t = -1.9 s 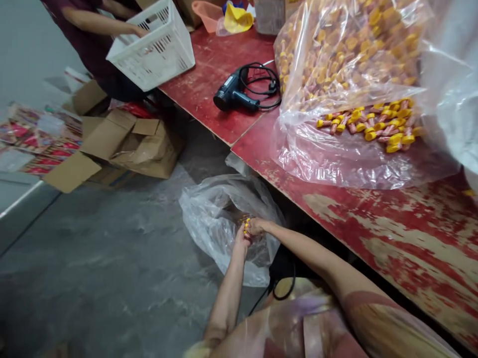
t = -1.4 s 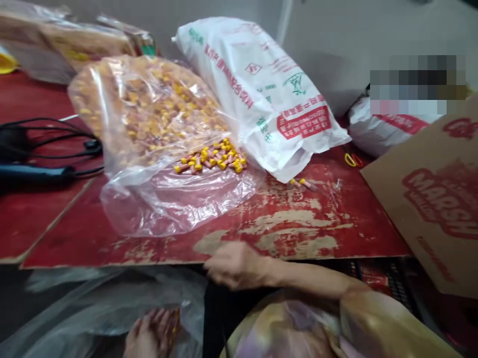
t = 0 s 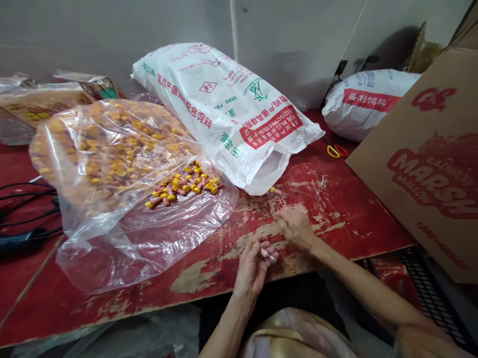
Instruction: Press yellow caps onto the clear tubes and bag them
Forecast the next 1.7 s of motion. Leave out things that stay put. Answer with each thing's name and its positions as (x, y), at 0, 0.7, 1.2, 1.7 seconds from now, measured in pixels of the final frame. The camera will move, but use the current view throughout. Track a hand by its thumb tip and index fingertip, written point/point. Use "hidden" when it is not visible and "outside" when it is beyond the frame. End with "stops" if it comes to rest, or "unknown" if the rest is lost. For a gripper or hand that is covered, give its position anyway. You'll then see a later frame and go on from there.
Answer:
yellow-capped clear tube: (267, 255) (264, 262) (246, 272) (237, 287)
yellow-capped clear tube: (277, 192) (284, 215) (257, 257) (252, 270)
left hand: (263, 238)/(261, 238) (266, 241)/(266, 241) (243, 243)/(248, 246) (245, 247)/(251, 249)
right hand: (276, 220)/(272, 219) (281, 217)/(284, 222) (263, 238)/(258, 232) (270, 204)/(271, 204)

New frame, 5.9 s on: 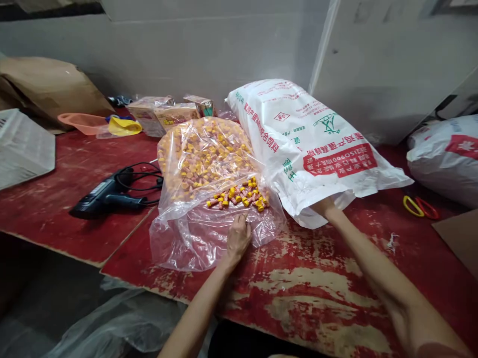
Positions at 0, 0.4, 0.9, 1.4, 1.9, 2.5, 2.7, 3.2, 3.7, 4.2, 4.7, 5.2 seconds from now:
yellow cap with pink insert: hidden hidden (250, 223) (287, 298) (282, 320) (274, 321) (279, 328) (281, 326) (302, 302) (302, 266) (301, 252) (301, 252)
clear tube: hidden (349, 240) (331, 250) (314, 308) (318, 321) (304, 316) (297, 310) (293, 330) (312, 307) (311, 272) (313, 259) (313, 259)
left hand: (247, 221)/(251, 213) (263, 204)/(267, 206) (247, 217)/(246, 216) (278, 264)/(272, 255) (278, 272)/(272, 264) (277, 276)/(272, 267) (284, 281)/(280, 273) (287, 286)/(288, 278) (281, 284)/(287, 272) (263, 239)/(264, 235) (261, 210)/(263, 209) (273, 250)/(268, 245)
right hand: (305, 192)/(304, 190) (324, 239)/(320, 230) (318, 247)/(320, 246) (298, 266)/(301, 258) (307, 270)/(310, 264) (301, 288)/(300, 280) (301, 287)/(299, 284) (299, 294)/(295, 286) (308, 275)/(314, 277) (305, 257)/(308, 258) (320, 208)/(316, 207) (320, 229)/(321, 223)

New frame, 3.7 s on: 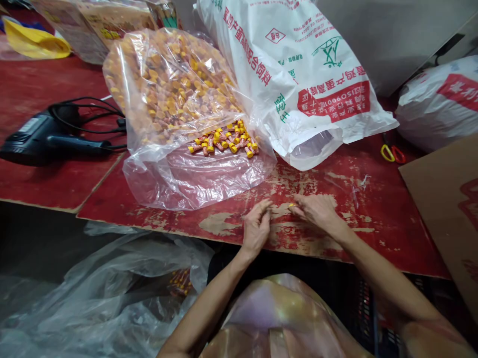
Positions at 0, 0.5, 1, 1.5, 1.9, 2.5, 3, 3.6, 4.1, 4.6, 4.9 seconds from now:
yellow cap with pink insert: (291, 206) (291, 182) (293, 167) (293, 167) (293, 167) (293, 167) (293, 167) (293, 167) hidden hidden hidden
clear tube: (300, 209) (299, 187) (303, 172) (303, 172) (303, 172) (303, 172) hidden hidden hidden hidden hidden
yellow cap with pink insert: hidden hidden hidden (261, 184) (278, 203) (274, 206) (283, 216) (284, 217) (285, 194) (286, 176) (291, 171)
clear tube: hidden hidden hidden (312, 168) (300, 199) (299, 207) (292, 219) (294, 218) (302, 209) (294, 181) (298, 176)
left hand: (267, 214)/(273, 204) (250, 179)/(251, 177) (248, 156)/(249, 155) (261, 186)/(255, 185) (278, 203)/(271, 200) (274, 206)/(267, 203) (282, 215)/(278, 213) (285, 216)/(285, 216) (276, 228)/(283, 220) (252, 190)/(258, 189) (233, 148)/(234, 147)
right hand: (291, 208)/(295, 209) (289, 195)/(291, 197) (306, 152)/(302, 153) (305, 168)/(307, 164) (295, 203)/(297, 198) (293, 211)/(293, 206) (286, 222)/(278, 217) (290, 214)/(289, 221) (298, 210)/(304, 215) (296, 186)/(295, 175) (314, 185)/(308, 179)

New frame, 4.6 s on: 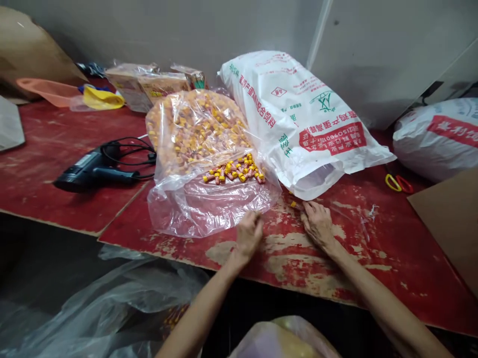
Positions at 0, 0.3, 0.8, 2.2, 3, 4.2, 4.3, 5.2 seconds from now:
yellow cap with pink insert: hidden hidden hidden (286, 241) hidden (292, 206) stops
clear tube: hidden hidden hidden (308, 244) (304, 241) (301, 211) stops
yellow cap with pink insert: hidden hidden hidden hidden hidden (251, 192) (256, 201) (286, 229)
left hand: (260, 217)/(266, 216) (244, 176)/(245, 175) unknown
right hand: (304, 213)/(302, 202) (322, 213)/(315, 207) (314, 166)/(313, 163) (304, 247)/(301, 240) (305, 235)/(310, 241) (314, 173)/(316, 171) (313, 175)/(316, 174) (303, 239)/(296, 230)

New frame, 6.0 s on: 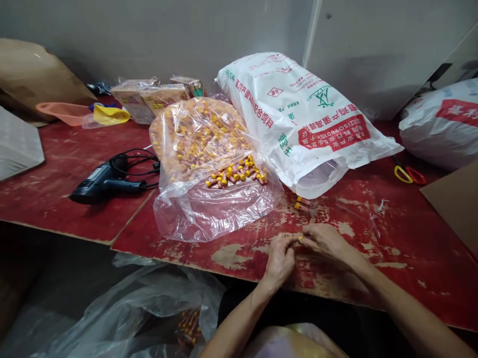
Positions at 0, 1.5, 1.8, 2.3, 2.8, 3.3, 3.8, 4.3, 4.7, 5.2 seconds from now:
yellow cap with pink insert: (300, 238) (292, 209) stops
clear tube: (308, 239) (301, 214) stops
yellow cap with pink insert: hidden (264, 215) (288, 239) (305, 257) (295, 238) (288, 224) (290, 214) stops
clear tube: hidden (327, 194) (310, 242) (316, 260) (307, 243) (297, 227) (300, 219) stops
yellow cap with pink insert: hidden hidden hidden hidden hidden hidden (265, 211) (295, 238) (304, 250) (292, 239)
clear tube: hidden hidden hidden hidden hidden hidden hidden (315, 236) (313, 255) (302, 243)
left hand: (289, 247)/(301, 241) (266, 215)/(261, 213) (290, 239)/(287, 237) (307, 254)/(301, 256) (276, 230)/(279, 229) (244, 176)/(240, 176) (270, 211)/(261, 213) (300, 241)/(291, 235) (301, 255)/(309, 251) (250, 191)/(253, 190)
right hand: (300, 238)/(304, 244) (332, 183)/(325, 186) (309, 246)/(302, 240) (305, 256)/(302, 257) (305, 243)/(309, 250) (293, 230)/(289, 226) (305, 181)/(305, 175) (309, 241)/(307, 235) (306, 251)/(300, 250) (299, 244)/(299, 249)

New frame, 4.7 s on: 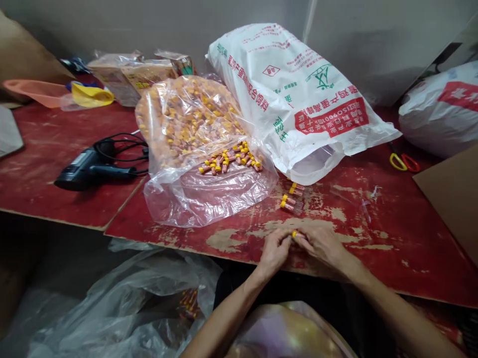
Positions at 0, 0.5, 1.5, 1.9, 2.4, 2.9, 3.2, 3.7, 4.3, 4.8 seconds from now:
yellow cap with pink insert: (295, 234) (285, 223) (280, 206) stops
clear tube: (304, 238) (294, 228) (290, 209) stops
yellow cap with pink insert: hidden hidden hidden (276, 208) (278, 221) (285, 231) (293, 234) (276, 217) (280, 211) (280, 211)
clear tube: hidden hidden hidden (310, 204) (309, 224) (295, 236) (301, 237) (286, 220) (290, 214) (290, 214)
yellow cap with pink insert: hidden hidden hidden hidden hidden hidden hidden hidden (240, 186) (279, 214)
left hand: (292, 238)/(300, 234) (243, 177)/(247, 176) (237, 170)/(237, 165) (277, 212)/(272, 207) (278, 224)/(273, 219) (285, 235)/(286, 228) (282, 233)/(289, 230) (241, 160)/(245, 157) (241, 185)/(236, 183) (283, 216)/(275, 211)
right hand: (297, 235)/(292, 234) (291, 228)/(291, 232) unknown

